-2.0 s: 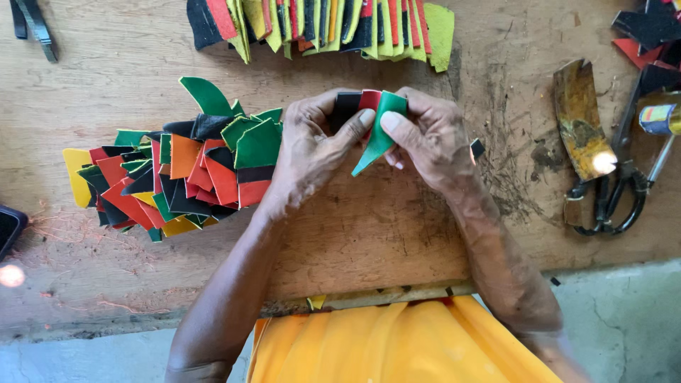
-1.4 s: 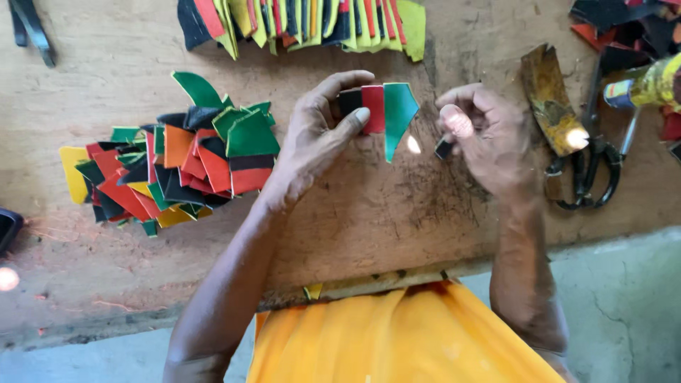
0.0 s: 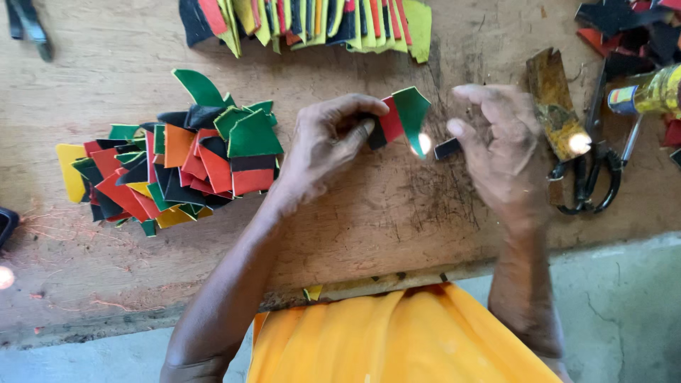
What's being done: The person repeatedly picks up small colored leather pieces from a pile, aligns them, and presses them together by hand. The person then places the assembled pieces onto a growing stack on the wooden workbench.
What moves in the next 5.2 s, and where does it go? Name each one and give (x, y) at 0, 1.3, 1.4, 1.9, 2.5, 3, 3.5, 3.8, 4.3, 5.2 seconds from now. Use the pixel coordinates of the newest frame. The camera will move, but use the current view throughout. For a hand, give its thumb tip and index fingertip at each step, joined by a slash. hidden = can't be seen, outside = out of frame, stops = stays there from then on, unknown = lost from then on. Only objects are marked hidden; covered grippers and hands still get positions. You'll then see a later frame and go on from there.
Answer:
black, red and green leather piece: (398, 117) (388, 118) (390, 123) (386, 128) (388, 121) (379, 142) (279, 149) (254, 146) stops
row of yellow-backed leather pieces: (305, 23) (305, 23) (305, 23) (305, 23) (305, 23) (305, 23) (305, 23) (305, 23) (310, 3) (370, 41)
left hand: (373, 125)/(383, 108) (363, 141)/(363, 123) (362, 143)/(364, 127) (366, 142)/(366, 119) (372, 145)/(362, 108) (381, 118)/(377, 97) (400, 163)/(408, 145) (395, 166)/(398, 140) (378, 108)/(395, 67) (389, 49)/outside
right hand: (448, 117)/(458, 93) (386, 137)/(400, 142) (390, 134)/(401, 139) (364, 98)/(369, 107) (439, 145)/(449, 135) (400, 161)/(412, 137) (303, 138)/(306, 125) (275, 132)/(271, 124) (428, 38)/(449, 16) (450, 94)/(472, 45)

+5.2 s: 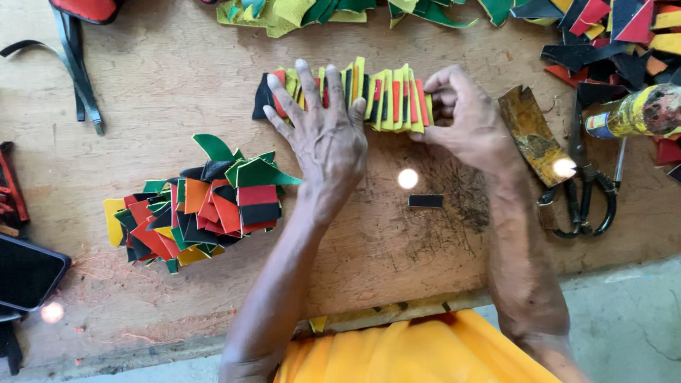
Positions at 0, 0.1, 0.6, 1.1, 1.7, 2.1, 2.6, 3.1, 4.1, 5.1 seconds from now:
row of yellow-backed leather pieces: (346, 97) (348, 97) (347, 91) (347, 93) (334, 99) (332, 90) stops
black and orange leather piece: hidden hidden hidden hidden (460, 68) (400, 87) (348, 115) (353, 125) (353, 130) (357, 129)
notched green leather piece: hidden hidden hidden (437, 104) (480, 80) (423, 113) (402, 130) (405, 117) (387, 121) (388, 119)
left hand: (359, 101)/(330, 69) (366, 99)/(330, 54) (422, 134)/(420, 81) (413, 127)/(428, 88) (416, 124)/(423, 98) (389, 92)/(413, 91) (349, 121)/(352, 109) (361, 128)/(347, 112) (348, 121)/(356, 111) (346, 121)/(357, 111)
right hand: (418, 130)/(428, 91) (419, 140)/(427, 90) (429, 137)/(429, 87) (435, 104)/(431, 78) (480, 79)/(487, 57) (425, 129)/(433, 119) (405, 135)/(416, 131) (410, 117)/(416, 86) (397, 140)/(397, 92) (399, 140)/(400, 91)

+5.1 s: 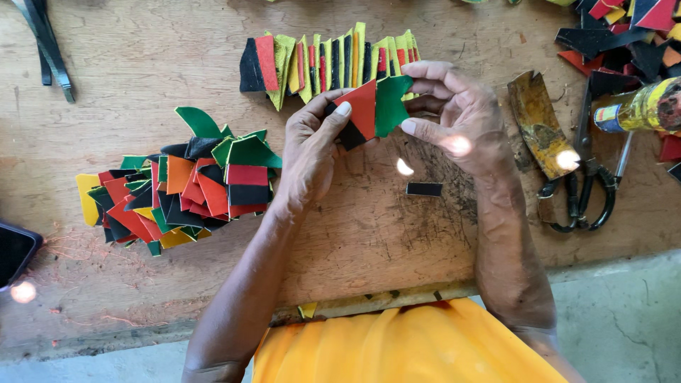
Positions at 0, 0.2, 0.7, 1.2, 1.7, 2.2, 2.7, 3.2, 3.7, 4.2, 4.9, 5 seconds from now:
black and orange leather piece: (356, 113) (355, 114) (350, 115) (357, 124) (357, 138) (357, 141) (363, 142) (365, 145) (361, 144) stops
notched green leather piece: (392, 103) (391, 104) (390, 103) (391, 115) (394, 132) (393, 136) (398, 136) (399, 139) (395, 133) stops
left hand: (344, 103)/(357, 91) (337, 99)/(357, 91) (305, 88)/(352, 92) (368, 119)/(369, 101) (369, 125)/(375, 113) (371, 124)/(375, 118) (372, 126)/(378, 122) (377, 132)/(382, 124) (370, 131)/(372, 112) stops
right hand: (403, 127)/(407, 71) (401, 134)/(404, 71) (401, 137)/(401, 72) (388, 111)/(401, 82) (389, 116)/(394, 101) (387, 119)/(393, 107) (392, 116)/(393, 110) (389, 118)/(397, 110) (391, 126)/(394, 103) stops

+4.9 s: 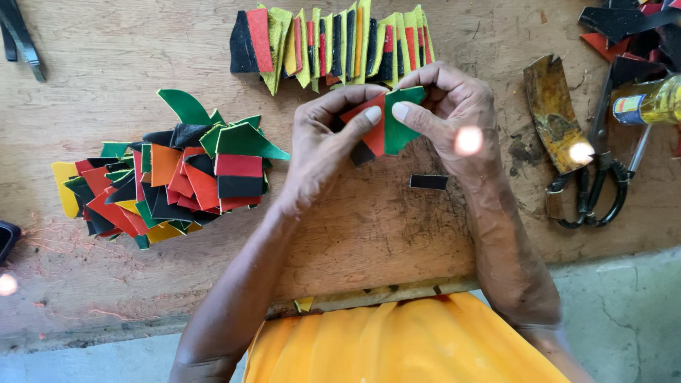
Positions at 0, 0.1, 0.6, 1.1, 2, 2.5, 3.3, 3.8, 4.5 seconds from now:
black and orange leather piece: (365, 129) (365, 126) (362, 123) (360, 125) (358, 107) (360, 107) (358, 105) (360, 104) (360, 112)
notched green leather piece: (402, 119) (403, 117) (401, 113) (398, 120) (402, 87) (404, 91) (405, 93) (401, 89) (399, 94)
left hand: (379, 114)/(382, 95) (377, 114)/(382, 91) (376, 116)/(366, 76) (377, 120)/(364, 78) (373, 109)/(363, 77) (373, 114)/(363, 76) (381, 124)/(363, 71) (377, 119)/(368, 88) (375, 113)/(375, 95)
right hand: (398, 111)/(403, 90) (398, 108)/(404, 87) (399, 116)/(399, 90) (393, 121)/(398, 96) (394, 122)/(400, 107) (396, 128)/(401, 116) (391, 123)/(395, 105) (396, 115)/(394, 102) (402, 107)/(401, 103)

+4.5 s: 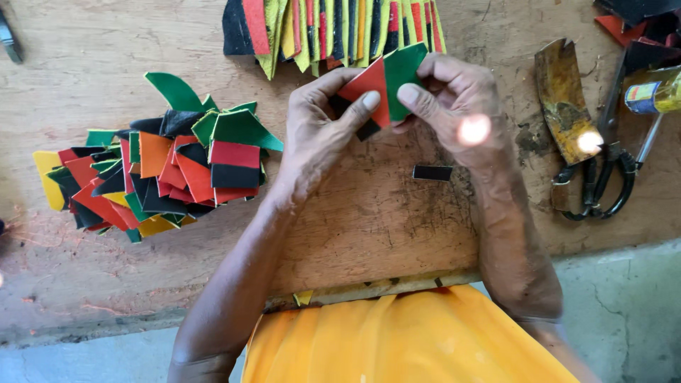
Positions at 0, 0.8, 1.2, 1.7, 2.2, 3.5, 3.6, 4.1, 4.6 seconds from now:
small black rectangular block: (432, 172) (432, 172) (432, 172) (432, 172) (464, 184) (386, 147) (356, 117) (385, 122) (374, 117)
black and orange leather piece: (362, 96) (365, 109) (364, 129) (391, 119) (383, 136) (380, 132) (369, 132) (376, 131) (378, 136)
notched green leather piece: (403, 77) (401, 91) (405, 103) (431, 96) (415, 129) (414, 113) hidden hidden hidden
left hand: (378, 97)/(378, 78) (379, 100)/(381, 82) (383, 92)/(385, 100) (379, 96)/(387, 89) (358, 165)/(367, 150) (379, 207)/(376, 163) (370, 208)/(375, 167) (380, 206)/(381, 167) (376, 212)/(381, 170)
right hand: (407, 91)/(404, 87) (390, 96)/(386, 93) (386, 131)/(388, 116) (418, 140)/(428, 105) (461, 190)/(471, 177) (366, 133)/(377, 130) (370, 131)/(380, 127) (393, 141)/(403, 140) (381, 133)/(392, 133)

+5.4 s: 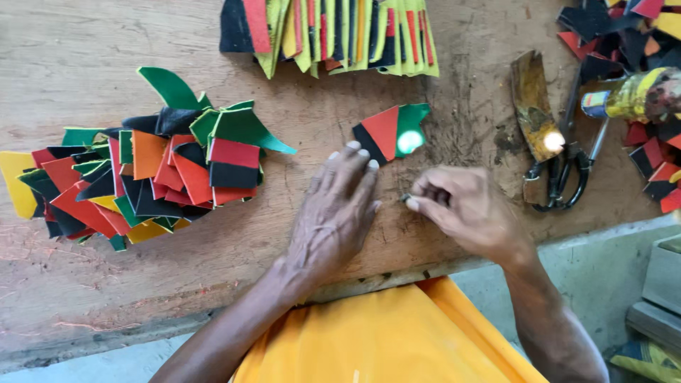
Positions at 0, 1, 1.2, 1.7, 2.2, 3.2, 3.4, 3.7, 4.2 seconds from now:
small black rectangular block: (406, 198) (438, 105) (440, 116) (453, 125) (464, 133) (464, 133) (464, 133) (464, 133) hidden
row of yellow-backed leather pieces: (330, 34) (330, 34) (330, 34) (330, 34) (330, 34) (344, 22) (343, 15) (340, 11) (351, 8)
black and orange leather piece: (378, 135) (380, 130) (379, 142) (332, 160) (240, 167) (247, 166) stops
notched green leather piece: (411, 127) (407, 125) (415, 130) (369, 119) (229, 125) (248, 123) stops
small black and orange leather piece: hidden hidden hidden hidden hidden hidden (463, 44) (483, 36) (462, 40)
narrow pointed green leather piece: hidden hidden hidden hidden hidden hidden (471, 19) (503, 5) (467, 59)
left hand: (376, 205)/(373, 167) (384, 166)/(366, 114) (382, 151)/(376, 134) (383, 173)/(399, 136) (384, 191)/(391, 170) (438, 75)/(462, 23) (435, 68)/(452, 27) (441, 76)/(449, 35) (444, 42)/(455, 7)
right hand: (414, 195)/(419, 193) (443, 112)/(455, 109) (444, 139)/(453, 117) (374, 120)/(370, 97) (251, 163)/(233, 109) (454, 58)/(459, 46) (480, 43)/(481, 40) (538, 23)/(531, 28) (512, 58)/(510, 50)

